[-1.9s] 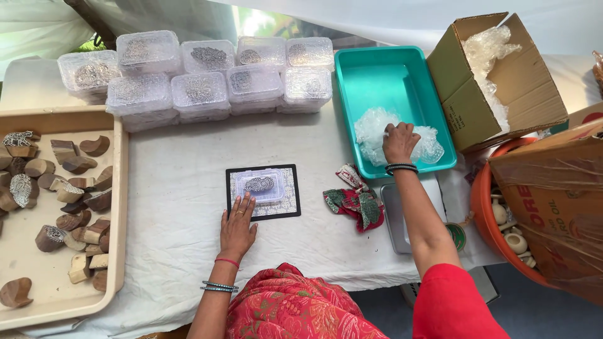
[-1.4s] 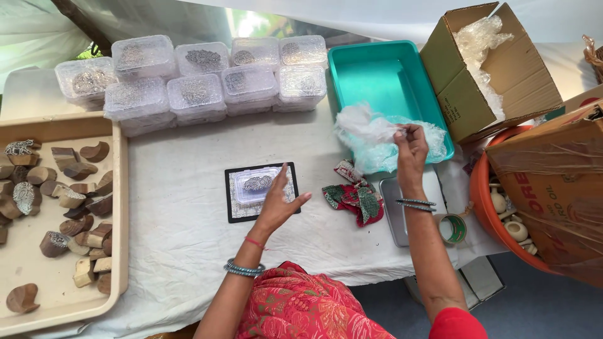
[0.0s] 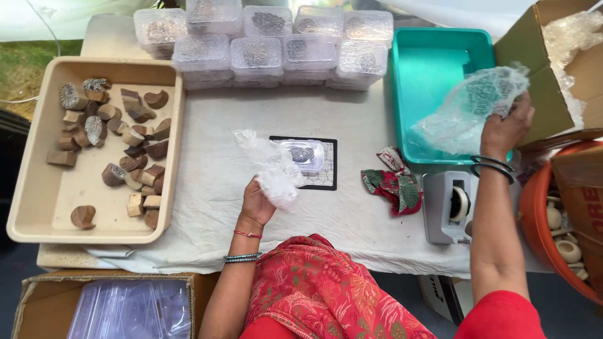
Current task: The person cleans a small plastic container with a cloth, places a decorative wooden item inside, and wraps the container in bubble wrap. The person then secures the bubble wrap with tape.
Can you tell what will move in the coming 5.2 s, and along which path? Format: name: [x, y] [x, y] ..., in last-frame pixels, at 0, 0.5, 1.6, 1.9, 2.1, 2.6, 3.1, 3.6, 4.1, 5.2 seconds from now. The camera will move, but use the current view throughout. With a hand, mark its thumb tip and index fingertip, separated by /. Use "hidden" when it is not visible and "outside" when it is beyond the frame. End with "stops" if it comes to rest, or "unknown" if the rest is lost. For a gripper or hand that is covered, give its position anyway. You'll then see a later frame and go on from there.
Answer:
small bubble wrap sheet: [271, 171] [301, 183] [315, 161] [312, 161] [306, 156] [310, 164] [298, 182] [296, 168] [303, 150] [322, 139]
large bubble wrap sheet: [471, 111] [454, 123] stops
left hand: [261, 173]/[277, 167] [285, 186]/[292, 174] [306, 173]/[284, 149] [265, 155]/[266, 153] [247, 150]/[241, 147] [307, 185]/[305, 160] [284, 161]/[285, 153] [284, 155]/[285, 154] [252, 161]/[251, 155] [276, 148]/[275, 145]
right hand: [493, 111]/[512, 96] [312, 185]/[308, 168] [340, 171]/[332, 156] [366, 148]/[364, 145] [362, 143]/[360, 142] [328, 160]/[317, 161] [300, 168]/[296, 152] [316, 158]/[319, 148] [346, 137]/[359, 142] [375, 138]/[373, 140]

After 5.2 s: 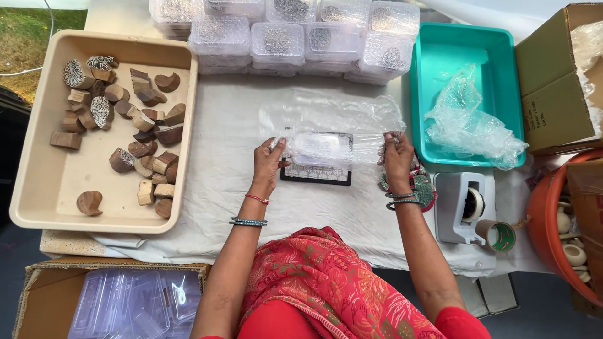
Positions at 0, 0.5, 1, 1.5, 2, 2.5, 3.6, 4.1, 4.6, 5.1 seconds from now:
small bubble wrap sheet: [332, 132] [313, 139] [307, 143] [311, 139] [302, 148] [300, 155] [312, 152] [312, 157] [307, 149] [309, 149]
left hand: [284, 139]/[282, 136] [286, 150]/[292, 151] [276, 147]/[282, 150] [290, 147]/[274, 148] [270, 138]/[274, 145] [265, 135]/[270, 137] [264, 147]/[264, 154] [259, 163]/[260, 156] [311, 173]/[311, 149] [290, 191]/[305, 175]
right hand: [386, 134]/[384, 136] [327, 147]/[330, 143] [316, 164]/[320, 162] [317, 174]/[318, 169] [327, 189]/[328, 186] [344, 147]/[368, 135] [370, 139]/[369, 142] [359, 169]/[367, 140] [352, 162]/[365, 144] [360, 151]/[364, 135]

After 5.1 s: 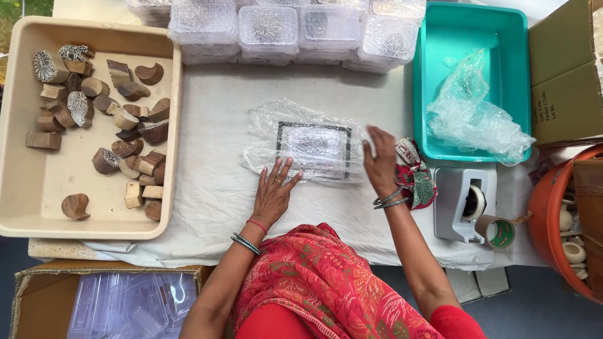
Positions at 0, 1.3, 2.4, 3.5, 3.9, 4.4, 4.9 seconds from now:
left hand: [286, 188]/[301, 171] [289, 167]/[271, 125] [307, 168]/[297, 119] [305, 165]/[311, 132] [303, 183]/[310, 132] stops
right hand: [359, 145]/[364, 128] [311, 166]/[327, 123] [325, 151]/[332, 124] [364, 192]/[355, 179] [348, 160]/[349, 151] [346, 224]/[346, 216] [369, 171]/[380, 166]

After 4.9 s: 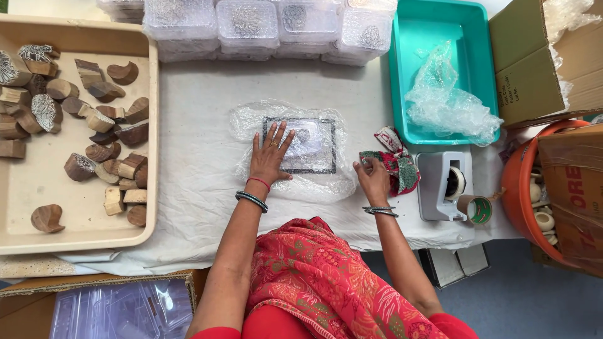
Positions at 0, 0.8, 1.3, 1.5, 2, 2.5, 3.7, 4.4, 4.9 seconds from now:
small bubble wrap sheet: [296, 151] [298, 148] [298, 145] [300, 146] [290, 142] [293, 142] [297, 138] [290, 129] [286, 125]
left hand: [291, 181]/[294, 131] [291, 180]/[293, 129] [292, 179]/[293, 129] [292, 179]/[294, 130] [290, 177]/[282, 126] [269, 149]/[244, 111] [208, 136]/[222, 140] [264, 163]/[262, 165] [234, 149]/[221, 144]
right hand: [355, 165]/[364, 160] [364, 179]/[364, 175] [368, 176]/[365, 173] [374, 175]/[374, 166] [289, 147]/[297, 118] [300, 166]/[313, 116] [355, 126]/[356, 132] [328, 173]/[326, 153] [323, 134]/[326, 133]

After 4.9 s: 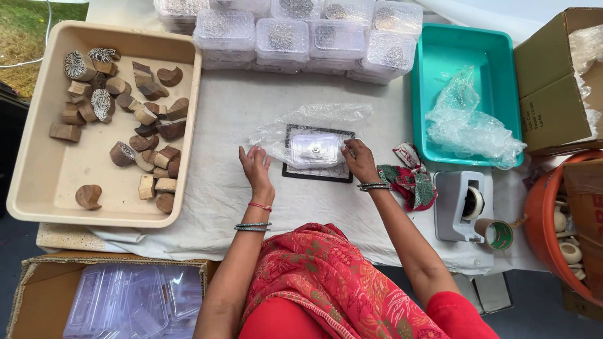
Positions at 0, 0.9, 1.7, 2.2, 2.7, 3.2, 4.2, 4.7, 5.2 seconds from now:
small bubble wrap sheet: [309, 135] [307, 133] [303, 132] [305, 145] [307, 146] [309, 147] [311, 147] [302, 143] [302, 146]
left hand: [259, 150]/[248, 145] [312, 184]/[319, 161] [313, 185]/[317, 156] [312, 183]/[317, 155] [311, 185]/[318, 156] [312, 183]/[316, 161] [311, 183]/[314, 158] [310, 184]/[316, 156] [310, 184]/[318, 155]
right hand: [343, 147]/[346, 146] [335, 144]/[338, 143] [312, 100]/[320, 87] [325, 148]/[321, 142] [321, 138]/[327, 125] [291, 143]/[287, 137] [358, 164]/[350, 164] [317, 147]/[325, 132] [326, 143]/[327, 133]

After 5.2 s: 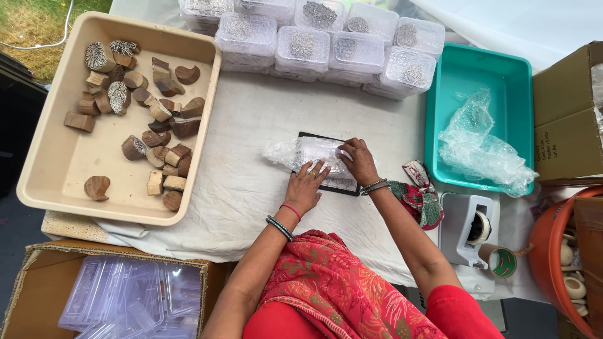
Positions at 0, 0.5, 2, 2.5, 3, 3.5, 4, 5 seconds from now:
small bubble wrap sheet: [314, 157] [315, 153] [329, 164] [329, 162] [327, 163] [326, 164] [327, 166] [316, 164]
left hand: [319, 195]/[329, 167] [318, 195]/[329, 167] [310, 156]/[318, 153] [324, 166]/[314, 158] [307, 166]/[314, 150] [312, 143]/[308, 142] [318, 152]/[330, 133] [327, 190]/[331, 178]
right hand: [337, 156]/[339, 146] [332, 142]/[335, 132] [374, 161]/[368, 153] [353, 176]/[357, 156] [358, 165]/[357, 151] [347, 158]/[355, 133] [350, 156]/[346, 136] [343, 159]/[339, 153]

